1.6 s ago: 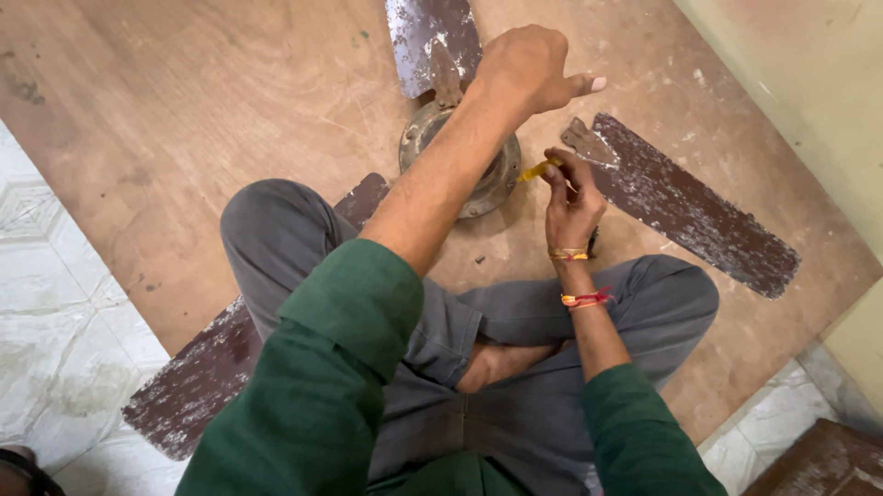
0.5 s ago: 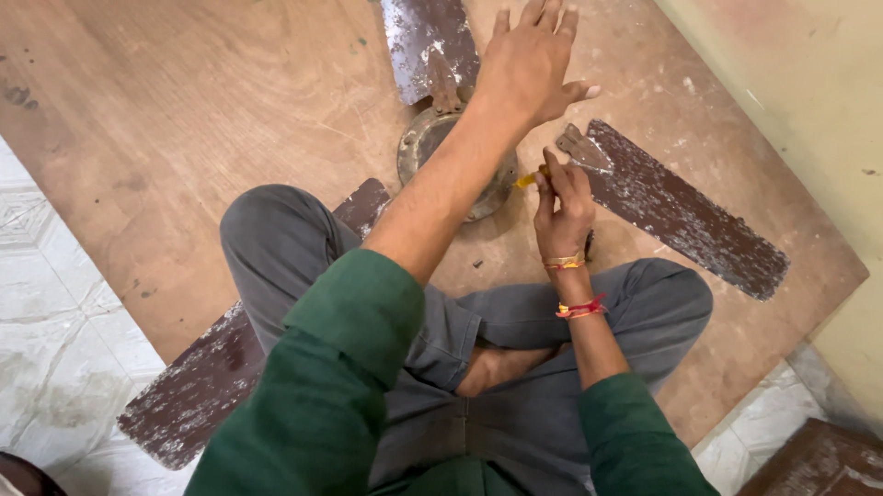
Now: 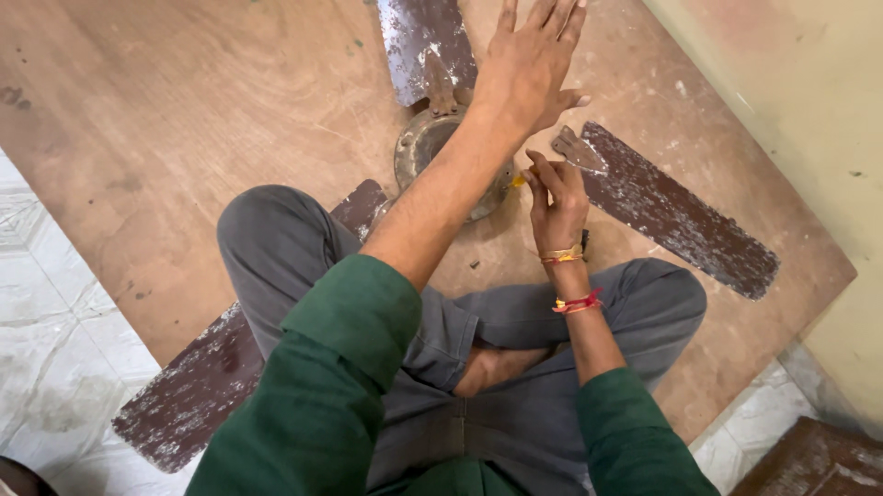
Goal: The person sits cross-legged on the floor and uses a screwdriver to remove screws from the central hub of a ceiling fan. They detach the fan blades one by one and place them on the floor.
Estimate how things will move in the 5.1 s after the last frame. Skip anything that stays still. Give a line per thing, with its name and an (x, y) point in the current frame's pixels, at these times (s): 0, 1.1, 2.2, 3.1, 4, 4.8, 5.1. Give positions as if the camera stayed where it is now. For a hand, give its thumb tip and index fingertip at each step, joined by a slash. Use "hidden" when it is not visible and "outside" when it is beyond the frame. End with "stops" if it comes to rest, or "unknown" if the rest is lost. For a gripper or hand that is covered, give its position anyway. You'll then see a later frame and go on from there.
yellow screwdriver: (523, 179) (520, 176) (514, 179) (516, 174) (514, 177) (522, 178) (541, 244)
left hand: (584, 97)/outside (527, 67)/(546, 17) (528, 70)/(553, 19) (537, 71)/(568, 27) (548, 86)/(560, 37) (547, 82)/(550, 50) (549, 85)/(551, 57)
right hand: (530, 172)/(532, 149) (526, 169)/(535, 139) (517, 169)/(524, 143) (521, 168)/(524, 141) (518, 166)/(525, 152) (529, 171)/(535, 160) (489, 247)/(484, 234)

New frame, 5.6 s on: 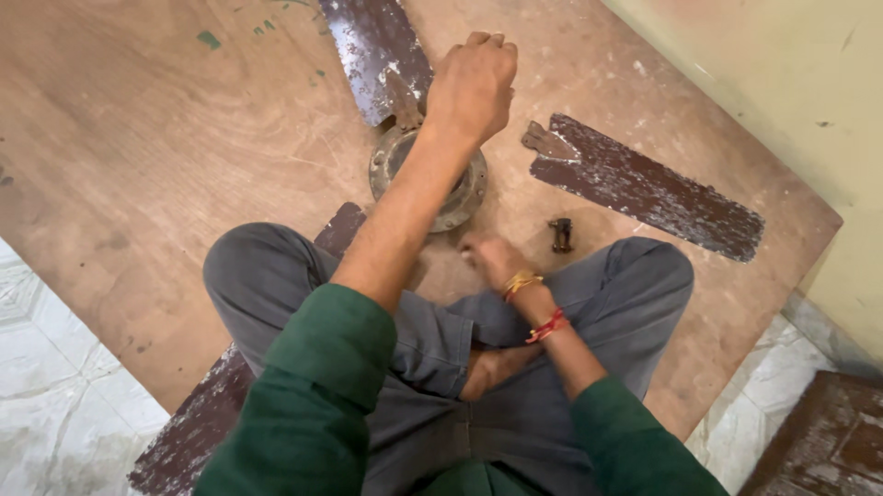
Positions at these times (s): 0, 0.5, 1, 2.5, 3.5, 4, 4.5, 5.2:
yellow screwdriver: (511, 203) (502, 166) hidden hidden (547, 162) (550, 168) (550, 179) (553, 189)
small dark screw: (471, 220) (483, 173) (481, 173) (484, 173) hidden hidden hidden hidden
right hand: (467, 252)/(467, 246) (487, 171)/(489, 168) (485, 174)/(488, 169) (485, 174)/(488, 166) (497, 174)/(485, 175) (491, 173)/(494, 172) (488, 177)/(493, 172) (492, 155)/(501, 179)

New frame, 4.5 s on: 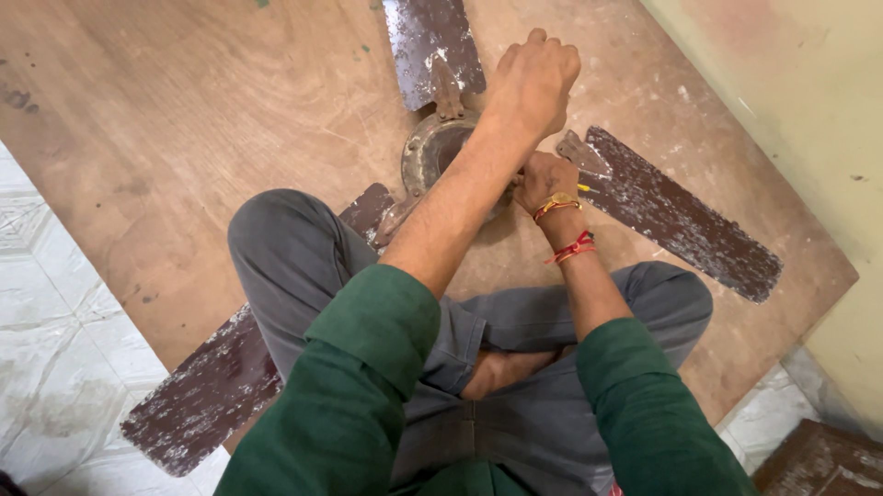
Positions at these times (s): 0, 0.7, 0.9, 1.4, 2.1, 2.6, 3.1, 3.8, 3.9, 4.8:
yellow screwdriver: (582, 187) (585, 199) (585, 202) (580, 203) (561, 178) (546, 158) (541, 163) (532, 163) stops
right hand: (520, 177)/(525, 173) (527, 156)/(532, 181) (521, 168)/(532, 172) (517, 171)/(529, 176) (541, 161)/(539, 168) (560, 152)/(569, 143) (555, 154)/(560, 141) (539, 155)/(546, 128) (546, 152)/(550, 123) (539, 152)/(545, 127)

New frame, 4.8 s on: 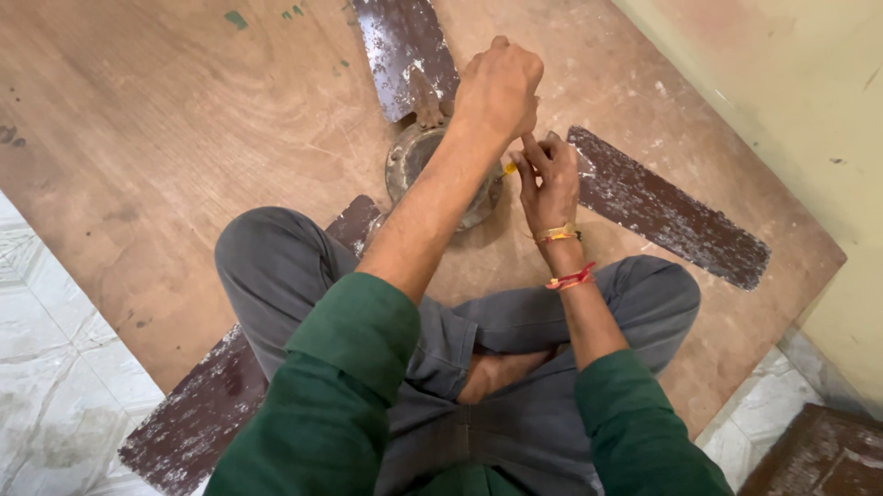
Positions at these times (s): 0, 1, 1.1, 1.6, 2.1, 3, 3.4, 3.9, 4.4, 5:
yellow screwdriver: (513, 167) (512, 168) (512, 167) (512, 166) (509, 165) (507, 167) (516, 168) (508, 167) (513, 168) (510, 260)
ceiling fan with brown blades: (444, 172) (445, 173) (445, 173) (446, 173) (443, 171) (443, 173) (445, 177) (443, 175) (447, 177) (466, 179)
left hand: (527, 99)/(520, 85) (529, 99)/(521, 85) (529, 98)/(522, 84) (528, 99)/(522, 86) (529, 100)/(520, 84) (525, 101)/(518, 88) (526, 103)/(517, 91) (528, 101)/(518, 86) (534, 80)/(524, 77) (469, 49)/(454, 24)
right hand: (519, 156)/(523, 132) (518, 157)/(526, 132) (521, 157)/(527, 130) (510, 159)/(518, 144) (514, 154)/(516, 142) (514, 156)/(514, 142) (516, 153)/(525, 135) (517, 154)/(516, 133) (518, 146)/(521, 145) (512, 206)/(505, 220)

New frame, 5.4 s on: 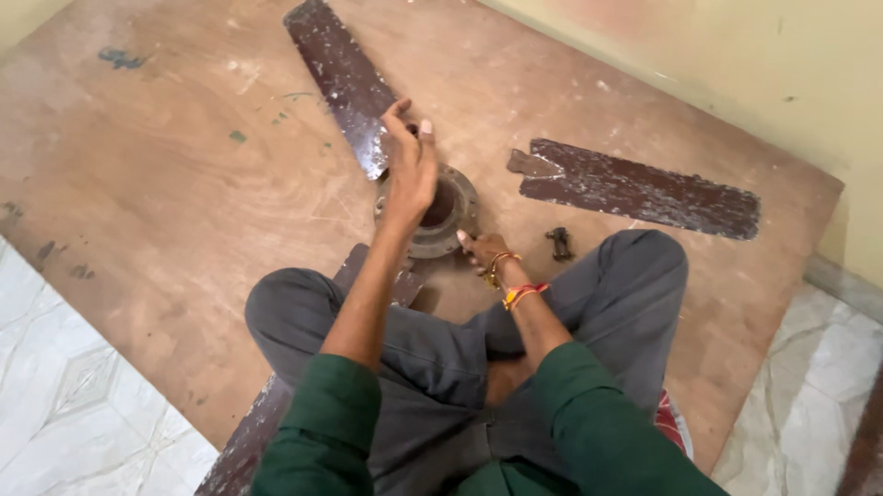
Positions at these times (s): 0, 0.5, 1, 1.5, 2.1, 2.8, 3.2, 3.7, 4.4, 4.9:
yellow screwdriver: (490, 277) (464, 302) (506, 299) (482, 300) (501, 290) (482, 196) (475, 198) (471, 199) stops
ceiling fan with brown blades: (426, 209) (428, 213) (426, 218) (427, 217) (413, 226) (399, 225) (396, 227) (396, 228) (395, 233) (390, 237)
left hand: (423, 123)/(404, 105) (422, 114)/(404, 94) (414, 128)/(399, 116) (422, 137)/(404, 128) (425, 141)/(412, 143) (420, 147)/(416, 147) (419, 146)/(415, 146) (418, 148)/(414, 146) (412, 148)/(409, 148) (406, 154)/(403, 152)
right hand: (457, 234)/(467, 253) (431, 256)/(441, 271) (477, 238)/(483, 257) (453, 249)/(460, 264) (490, 261)/(479, 262) (485, 190)/(486, 174) (480, 193)/(478, 175) (473, 194)/(473, 173) (470, 194)/(464, 186) (475, 191)/(484, 187)

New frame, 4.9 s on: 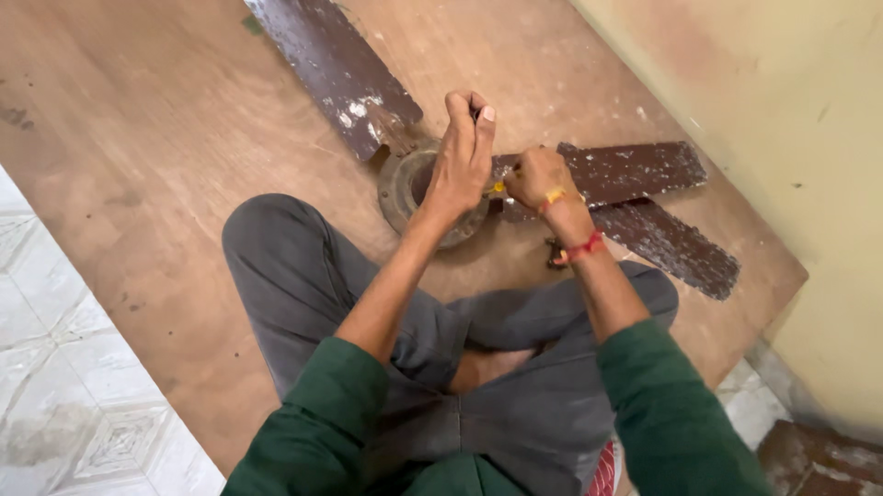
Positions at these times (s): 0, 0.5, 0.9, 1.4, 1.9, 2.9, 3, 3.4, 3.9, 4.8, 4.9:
right hand: (510, 176)/(519, 176) (501, 192)/(510, 192) (505, 193)/(501, 189) (510, 187)/(504, 181) (500, 188)/(493, 173) (500, 198)/(487, 169) (500, 202)/(486, 175) (513, 202)/(504, 189) (505, 172)/(498, 164) (506, 186)/(503, 172) (489, 155)/(489, 148)

